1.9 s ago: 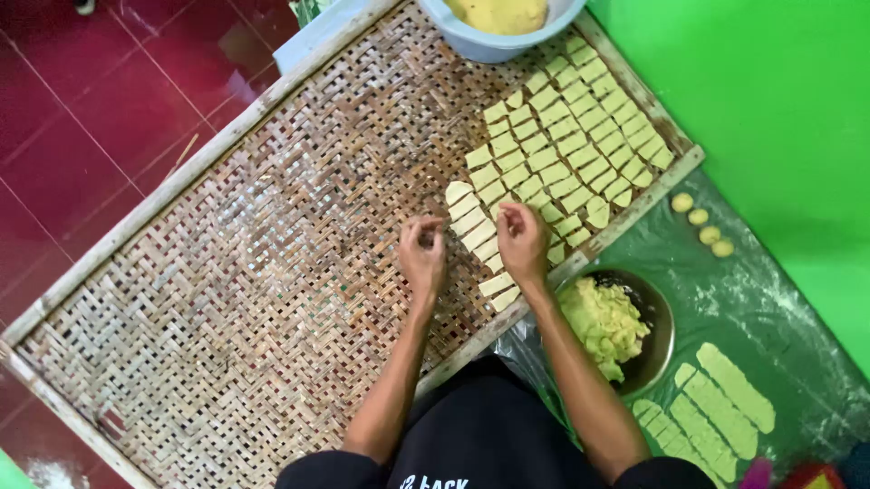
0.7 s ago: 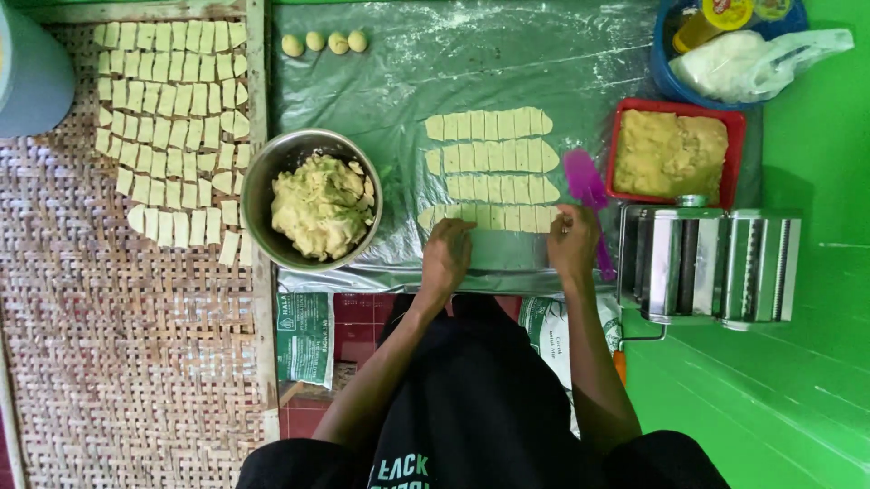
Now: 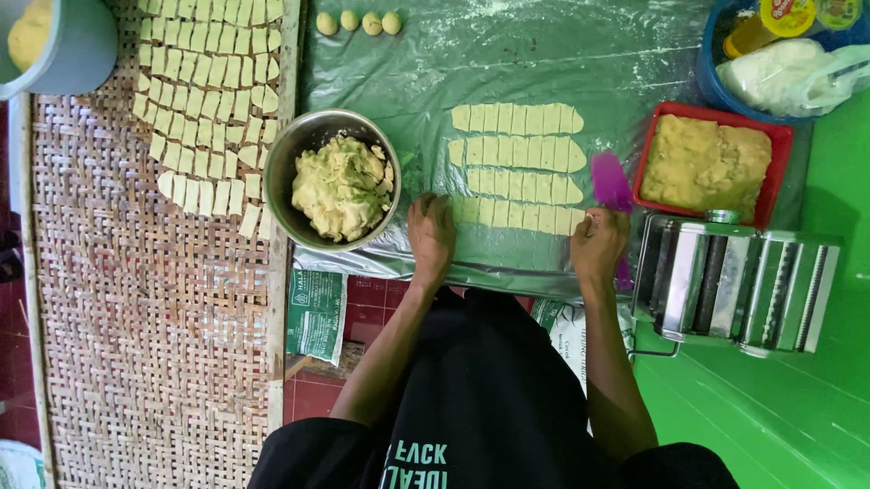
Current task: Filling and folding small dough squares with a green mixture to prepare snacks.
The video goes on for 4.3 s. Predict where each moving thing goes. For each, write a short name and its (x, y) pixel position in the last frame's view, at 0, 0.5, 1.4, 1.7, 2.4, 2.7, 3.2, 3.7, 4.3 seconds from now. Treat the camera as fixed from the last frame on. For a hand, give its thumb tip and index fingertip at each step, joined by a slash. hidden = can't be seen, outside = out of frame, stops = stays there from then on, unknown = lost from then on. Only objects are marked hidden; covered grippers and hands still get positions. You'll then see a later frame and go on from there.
small rounded dough end piece: hidden hidden (428, 225) (381, 249) hidden hidden hidden (145, 180) (146, 182)
triangular dough end piece: (576, 220) (578, 219) (477, 230) (408, 239) (235, 248) (196, 221) (170, 187) (164, 171) (168, 174)
left hand: (448, 211)/(447, 200) (445, 213)/(443, 208) (427, 227)/(421, 217) (380, 248)/(385, 239) (216, 262)/(217, 255) (184, 229)/(190, 230) (150, 195)/(162, 198) (162, 182)/(156, 179) (162, 185)/(161, 181)
right hand: (587, 223)/(587, 214) (596, 228)/(596, 221) (479, 225)/(479, 211) (406, 234)/(403, 222) (231, 246)/(231, 238) (185, 222)/(182, 214) (167, 179)/(166, 174) (165, 163)/(158, 166) (174, 163)/(165, 166)

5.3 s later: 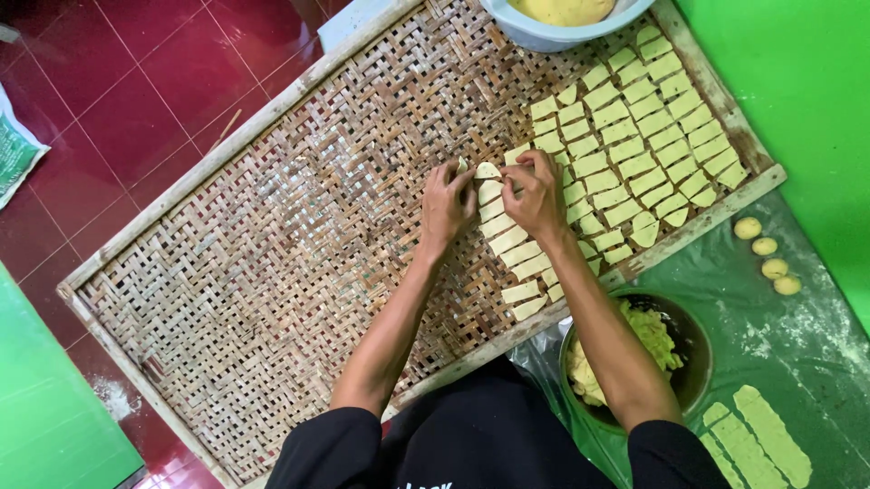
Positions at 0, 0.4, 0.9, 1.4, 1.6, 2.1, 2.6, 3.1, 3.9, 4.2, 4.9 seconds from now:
small rounded dough end piece: (462, 163) (483, 180) (499, 159) (503, 147) (502, 146) (507, 157) stops
triangular dough end piece: (488, 170) hidden hidden hidden hidden (479, 189) stops
left hand: (473, 183)/(477, 173) (486, 187)/(489, 162) (495, 164)/(484, 133) (498, 151)/(487, 122) (497, 149)/(485, 123) (488, 233)/(489, 224) (605, 391)/(621, 392) outside outside outside outside
right hand: (509, 179)/(504, 172) (496, 171)/(490, 163) (511, 163)/(508, 152) (512, 148)/(513, 142) (511, 145)/(513, 140) (549, 206)/(550, 202) (661, 408)/(665, 400) outside outside outside outside

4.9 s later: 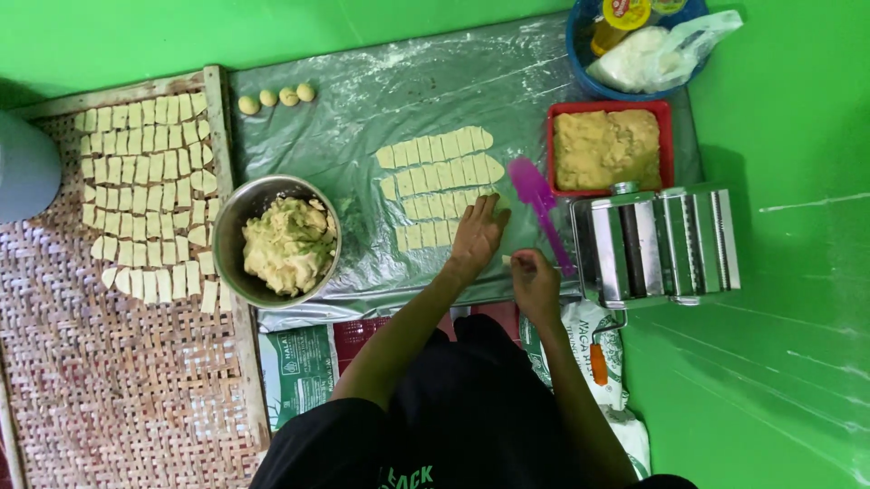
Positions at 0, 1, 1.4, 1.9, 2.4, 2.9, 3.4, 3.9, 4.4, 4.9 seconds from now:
rectangular dough piece: (507, 259) (512, 269) (506, 267) (382, 278) (169, 321) (75, 275) (81, 261) (70, 254) stops
rectangular dough piece: hidden hidden (499, 233) (354, 296) (195, 330) (136, 321) (80, 313) (29, 305) (78, 295) (93, 294)
left hand: (505, 221)/(508, 215) (504, 230)/(505, 223) (493, 230)/(495, 226) (350, 292)/(350, 285) (181, 323)/(194, 315) (74, 288)/(88, 286) (79, 273)/(90, 273) (26, 304)/(27, 296) (80, 302)/(82, 298) (90, 299)/(93, 300)
right hand: (513, 260)/(514, 256) (518, 271)/(517, 266) (514, 264)/(511, 258) (385, 266)/(377, 258) (175, 311)/(174, 303) (86, 270)/(83, 266) (96, 254)/(90, 251) (60, 280)/(70, 282) (95, 280)/(87, 279) (114, 279)/(109, 277)

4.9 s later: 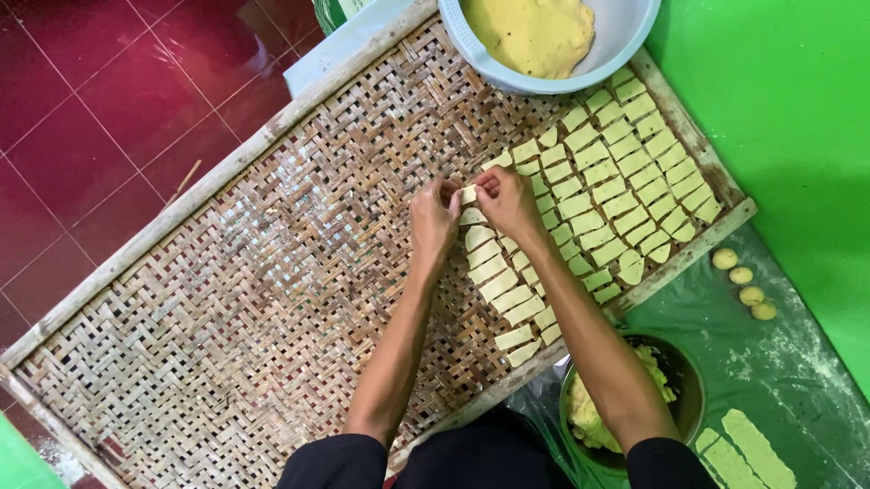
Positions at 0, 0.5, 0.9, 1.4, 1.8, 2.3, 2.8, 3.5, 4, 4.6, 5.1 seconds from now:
left hand: (459, 193)/(456, 191) (455, 199)/(450, 195) (478, 297)/(475, 291) (610, 445)/(578, 428) outside outside outside outside outside outside outside/(603, 480)
right hand: (481, 193)/(480, 185) (495, 195)/(497, 190) (565, 347)/(563, 336) outside outside outside outside outside outside outside outside/(609, 480)

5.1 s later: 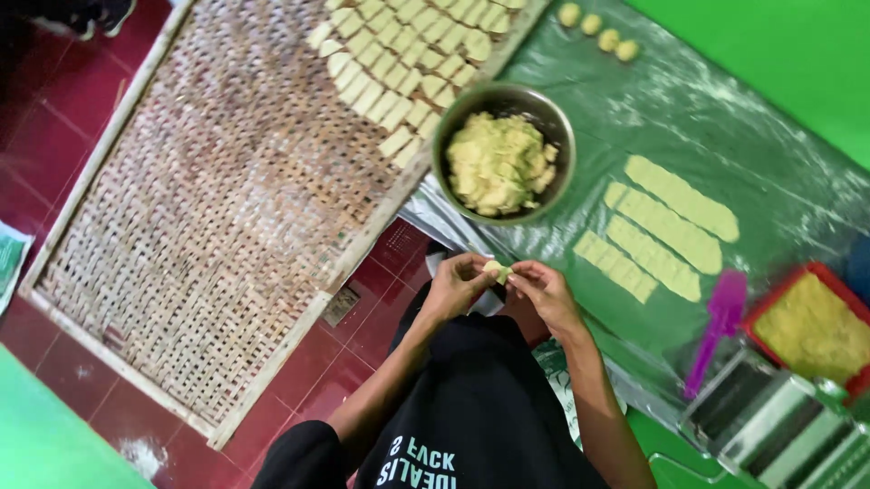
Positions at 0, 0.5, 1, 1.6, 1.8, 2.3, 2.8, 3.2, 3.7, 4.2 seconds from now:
rectangular dough piece: (498, 272) (398, 193) (380, 155) (384, 160) (384, 164) (386, 164) (383, 163) (383, 162) (381, 155) (381, 155)
left hand: (501, 277)/(494, 266) (389, 198)/(389, 199) (375, 168)/(374, 169) (375, 171)/(377, 174) (377, 174)/(378, 179) (375, 172)/(376, 179) (371, 172)/(367, 176) (369, 171)/(363, 172) (362, 164)/(361, 169) (504, 232)/(508, 230)
right hand: (510, 279)/(509, 270) (408, 192)/(411, 185) (386, 147)/(388, 139) (389, 152)/(389, 148) (390, 156)/(390, 151) (395, 158)/(395, 154) (395, 159)/(394, 156) (394, 156)/(391, 152) (391, 153)/(385, 136) (545, 240)/(547, 228)

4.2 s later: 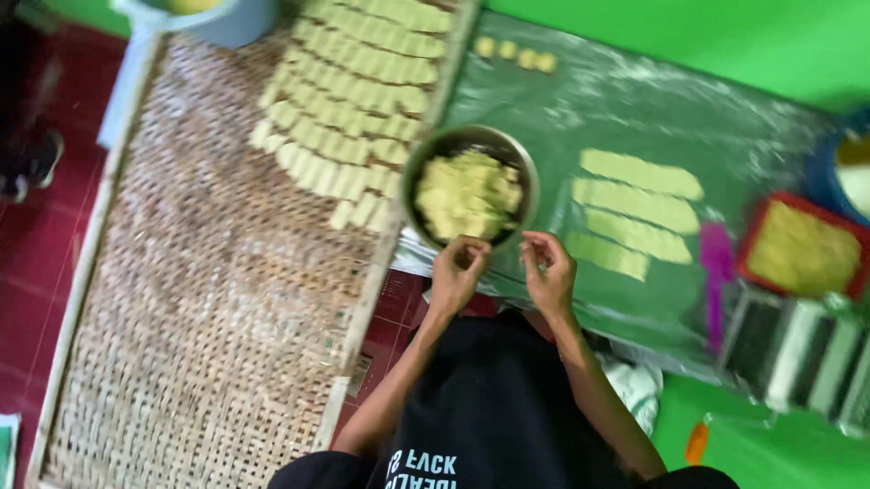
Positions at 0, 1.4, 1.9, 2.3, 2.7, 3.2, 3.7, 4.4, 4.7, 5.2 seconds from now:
rectangular dough piece: (639, 266) (639, 266) (648, 269) (642, 268) (621, 281) (504, 259) (379, 250) (369, 243) stops
narrow dough piece: (572, 243) hidden hidden (582, 253) (562, 272) (493, 272) hidden hidden hidden (346, 252)
left hand: (486, 252)/(489, 249) (591, 254)/(593, 238) (582, 243)/(580, 240) (582, 251)/(579, 247) (568, 270)/(568, 258) (489, 257)/(495, 258) (379, 263)/(377, 263) (370, 256)/(373, 259) (352, 264)/(354, 262) (349, 251)/(343, 244)
right hand: (525, 247)/(523, 236) (687, 270)/(697, 262) (655, 269)/(661, 264) (645, 270)/(653, 260) (630, 286)/(628, 278) (515, 257)/(511, 250) (385, 243)/(384, 240) (373, 239)/(371, 236) (382, 239)/(377, 235) (358, 257)/(357, 248)

